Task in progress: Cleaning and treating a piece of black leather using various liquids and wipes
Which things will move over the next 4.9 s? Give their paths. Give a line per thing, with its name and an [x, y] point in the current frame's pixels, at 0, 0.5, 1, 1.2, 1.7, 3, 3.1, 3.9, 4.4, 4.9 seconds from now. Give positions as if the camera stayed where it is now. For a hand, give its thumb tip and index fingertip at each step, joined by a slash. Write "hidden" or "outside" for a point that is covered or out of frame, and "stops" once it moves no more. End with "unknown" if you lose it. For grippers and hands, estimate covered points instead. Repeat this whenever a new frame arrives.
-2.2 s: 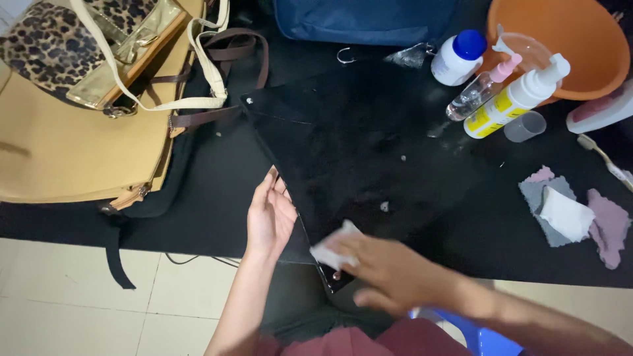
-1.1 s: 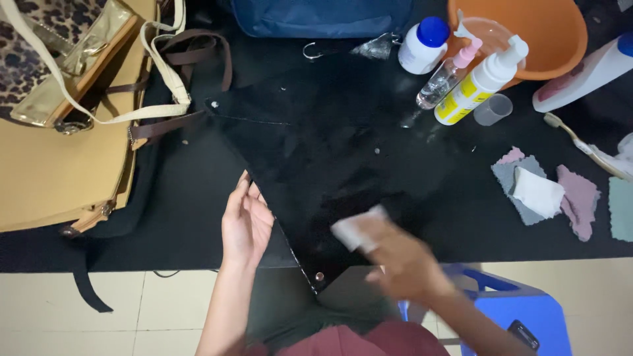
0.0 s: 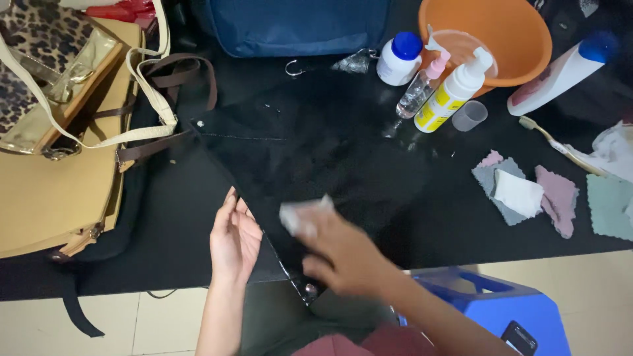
white wipe: [306, 216] [358, 154] [441, 159] [364, 184] [412, 152] [416, 150] [360, 166] [312, 236] [364, 153] [364, 144]
left hand: [234, 200]/[242, 178] [234, 199]/[239, 176] [233, 202]/[237, 182] [233, 200]/[237, 179] [234, 202]/[238, 183] [232, 203]/[237, 181] [232, 204]/[237, 183] [231, 205]/[231, 191] [232, 205]/[236, 184] [226, 199]/[236, 181]
right hand: [307, 263]/[300, 227] [323, 186]/[340, 156] [409, 193]/[421, 169] [339, 230]/[344, 191] [374, 175]/[384, 144] [377, 172]/[389, 143] [334, 202]/[343, 166] [313, 295]/[307, 243] [330, 181]/[349, 142] [326, 177]/[345, 147]

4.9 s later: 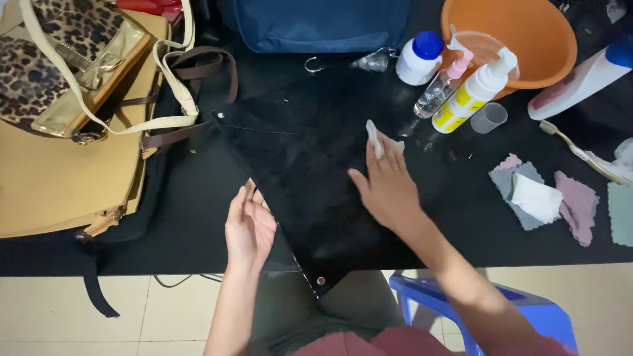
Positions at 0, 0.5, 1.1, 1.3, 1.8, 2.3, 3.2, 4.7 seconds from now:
white wipe: [384, 141] [251, 183] [338, 144] [337, 145] [347, 193] [295, 240] [437, 167] [255, 164]
left hand: [245, 190]/[255, 173] [227, 192]/[255, 175] [228, 190]/[255, 170] [230, 192]/[256, 171] [229, 191]/[255, 174] [225, 191]/[254, 172] [228, 189]/[256, 171] [220, 189]/[260, 171]
right hand: [344, 172]/[364, 144] [252, 215]/[240, 199] [338, 174]/[321, 152] [336, 174]/[324, 152] [346, 222]/[335, 194] [292, 280]/[285, 243] [404, 193]/[411, 171] [259, 219]/[249, 186]

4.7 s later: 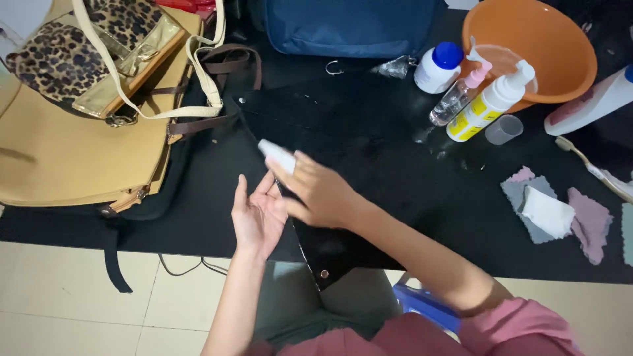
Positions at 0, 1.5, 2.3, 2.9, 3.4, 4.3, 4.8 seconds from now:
white wipe: [278, 156] [277, 154] [429, 148] [476, 161] [423, 191] [403, 183] [478, 170]
black leather piece with metal snaps: [341, 168] [354, 177] [352, 172] stops
left hand: [242, 178]/[281, 164] [295, 194]/[277, 159] [287, 195]/[275, 171] [295, 194]/[282, 163] [294, 194]/[282, 162] [293, 203]/[275, 164] [297, 203]/[278, 161]
right hand: [277, 209]/[271, 177] [274, 190]/[261, 162] [394, 175]/[406, 141] [438, 187]/[450, 163] [414, 219]/[421, 206] [371, 225]/[386, 186] [439, 197]/[453, 170]

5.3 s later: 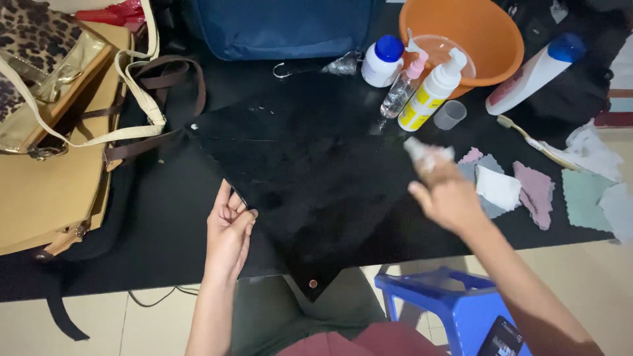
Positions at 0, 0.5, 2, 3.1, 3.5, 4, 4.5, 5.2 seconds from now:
white wipe: [428, 154] [329, 239] [352, 138] [230, 174] [226, 167] [299, 151] [252, 214] [298, 238]
left hand: [255, 215]/[231, 176] [255, 215]/[232, 177] [257, 216]/[234, 178] [209, 198]/[233, 181] [212, 202]/[231, 184] [191, 203]/[229, 175] [197, 197]/[230, 174] [200, 197]/[229, 174]
right hand: [400, 189]/[411, 164] [346, 288]/[337, 247] [323, 174]/[336, 146] [246, 208]/[231, 193] [234, 204]/[217, 180] [304, 181]/[284, 158] [260, 268]/[246, 215] [311, 280]/[297, 246]

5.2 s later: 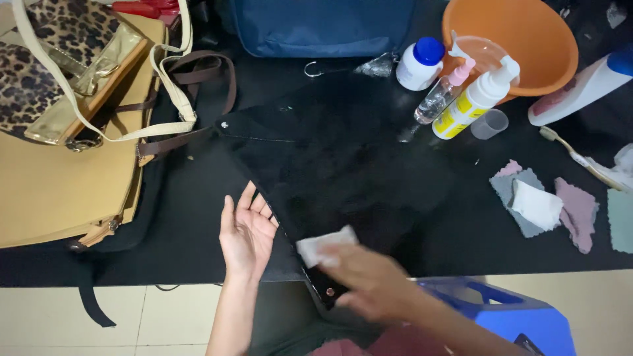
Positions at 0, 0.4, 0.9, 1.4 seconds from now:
white wipe: [326, 246] [389, 192] [452, 163] [425, 167]
right hand: [339, 291]/[325, 254] [370, 238]/[364, 215] [404, 182]/[420, 177] [414, 193]/[419, 185]

